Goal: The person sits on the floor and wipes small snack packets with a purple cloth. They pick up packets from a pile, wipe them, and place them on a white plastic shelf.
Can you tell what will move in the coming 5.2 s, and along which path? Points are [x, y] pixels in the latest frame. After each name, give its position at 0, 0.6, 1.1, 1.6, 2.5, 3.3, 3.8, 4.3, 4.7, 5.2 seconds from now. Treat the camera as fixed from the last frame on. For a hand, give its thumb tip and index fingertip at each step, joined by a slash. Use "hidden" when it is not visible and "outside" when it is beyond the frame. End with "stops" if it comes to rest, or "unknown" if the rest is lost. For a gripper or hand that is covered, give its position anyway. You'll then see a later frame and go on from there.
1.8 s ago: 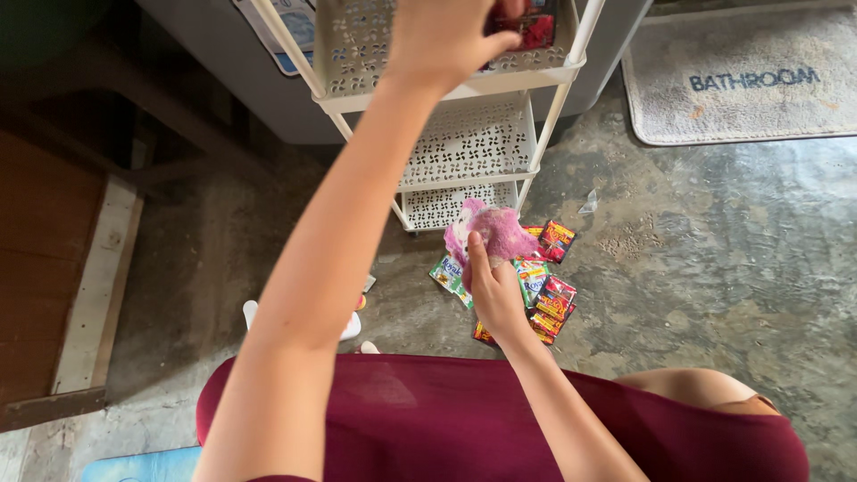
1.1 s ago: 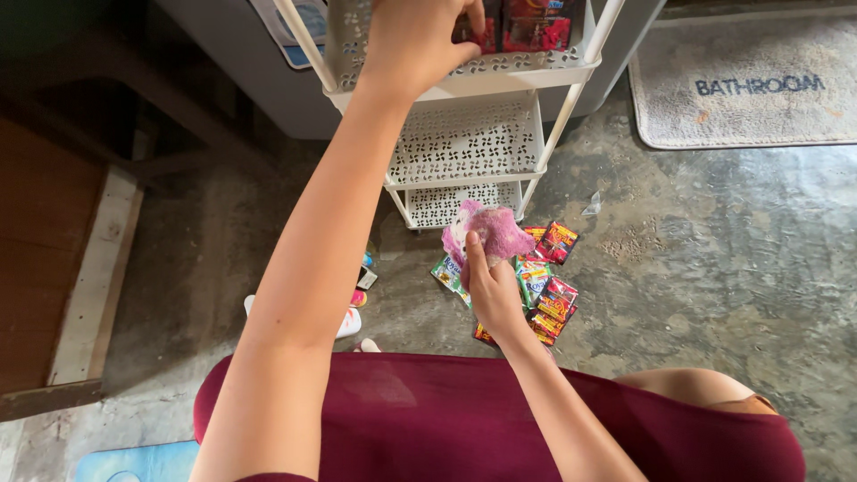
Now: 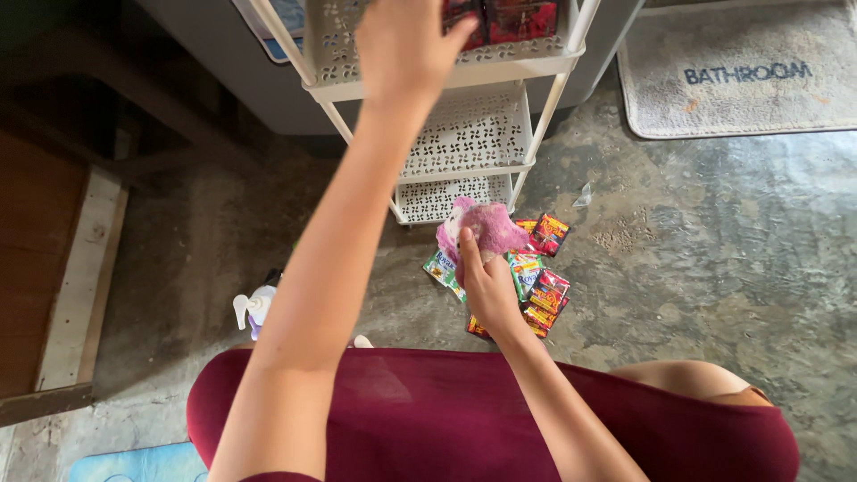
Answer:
purple cloth: [481, 229] [479, 231] [529, 236] [563, 258] [544, 226] [427, 302] [406, 332] [519, 236] [416, 295] [409, 287]
red and orange packet: [478, 327] [478, 327] [478, 327] [478, 327] [470, 264] [361, 292] [345, 295] [356, 310] [376, 295] [396, 280]
left hand: [470, 22]/outside [445, 31]/[421, 1] [480, 238]/[479, 237] [493, 327]/[469, 309] [476, 252]/[475, 258] [381, 245]/[437, 224] [343, 239]/[423, 222] [378, 237]/[446, 229] [415, 249]/[472, 245] [415, 266]/[462, 251]
right hand: [468, 232]/[462, 271] [464, 233]/[457, 264] [517, 251]/[509, 247] [559, 257]/[561, 251] [536, 230]/[538, 223] [399, 335]/[418, 272] [387, 374]/[380, 325] [466, 264]/[466, 241] [397, 331]/[394, 285] [424, 306]/[425, 259]

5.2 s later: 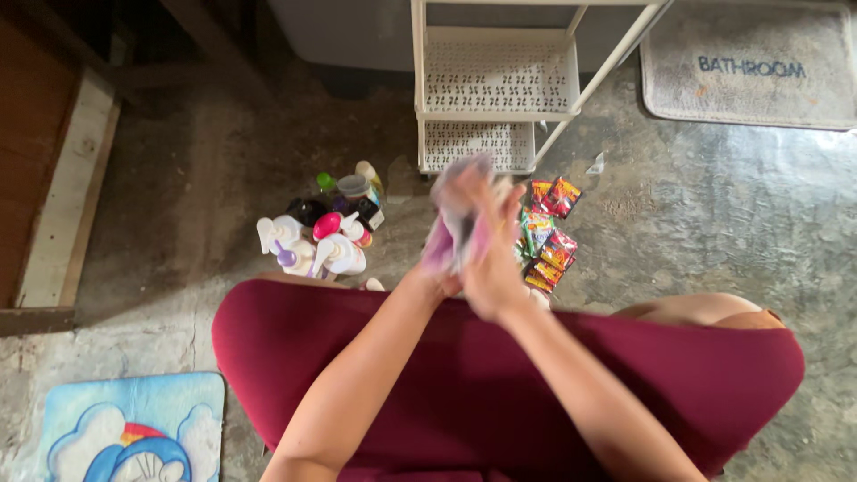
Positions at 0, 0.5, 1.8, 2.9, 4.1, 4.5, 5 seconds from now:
purple cloth: [459, 214] [591, 177] [586, 168] [576, 166] [556, 193] [569, 198] [569, 176]
red and orange packet: [460, 197] [465, 195] [586, 28] outside hidden hidden hidden
red and orange packet: [456, 256] [456, 256] [456, 256] [456, 256] hidden [453, 250] [479, 198]
left hand: [461, 198]/[505, 189] [444, 194]/[453, 197] outside outside [476, 209]/[474, 213] [455, 258]/[434, 230] [482, 196]/[485, 208]
right hand: [475, 232]/[476, 189] [625, 172]/[603, 150] [579, 178]/[564, 172] [571, 177]/[555, 168] [552, 205]/[545, 201] [566, 211]/[559, 204] [565, 192]/[565, 179]

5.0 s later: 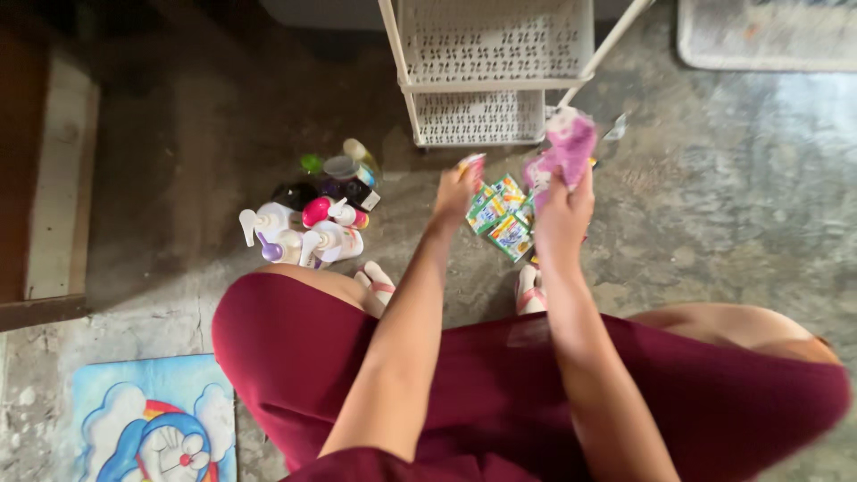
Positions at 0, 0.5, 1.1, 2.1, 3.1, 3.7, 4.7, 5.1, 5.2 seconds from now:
purple cloth: [564, 149] [468, 215] [534, 141] [427, 231] [437, 228] [480, 164] [517, 194] [559, 181] [479, 221]
red and orange packet: [471, 169] [476, 186] [484, 220] hidden hidden [445, 240] [464, 198] [457, 186] [456, 172]
left hand: [475, 165]/[479, 178] [435, 188]/[495, 178] [464, 198]/[490, 197] [400, 175]/[458, 157] [367, 172]/[450, 153] [411, 176]/[471, 166] [450, 176]/[452, 153] [442, 177]/[457, 145] [445, 184]/[469, 157]
right hand: [558, 168]/[559, 151] [452, 263]/[456, 210] [539, 170]/[523, 193] [414, 282]/[410, 216] [423, 280]/[421, 226] [457, 196]/[457, 162] [478, 193]/[481, 176] [508, 203]/[517, 193] [475, 230]/[500, 196]

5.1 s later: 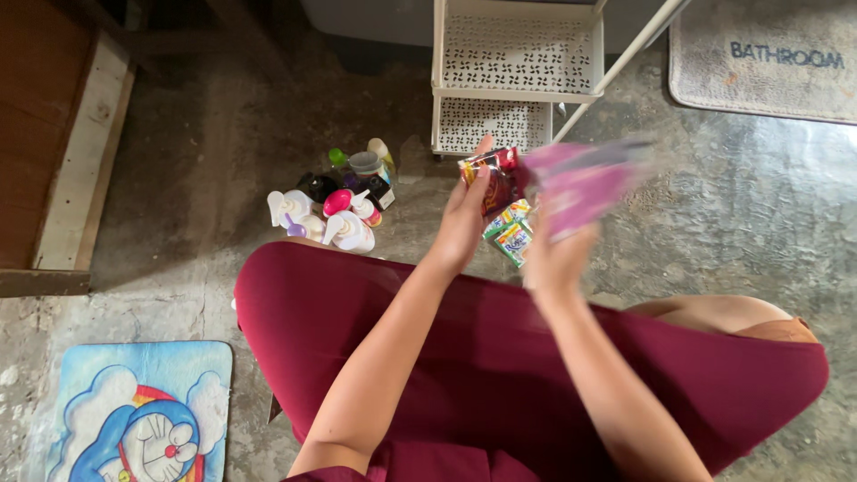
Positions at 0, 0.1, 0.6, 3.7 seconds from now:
purple cloth: [584, 181] [512, 211] [532, 177] [549, 197]
red and orange packet: [493, 181] [492, 168] hidden outside
left hand: [481, 170]/[492, 148] [482, 178]/[501, 159] [481, 179]/[516, 181] outside
right hand: [539, 196]/[543, 193] [510, 217]/[531, 192] [502, 200]/[503, 179] [552, 178]/[542, 177]

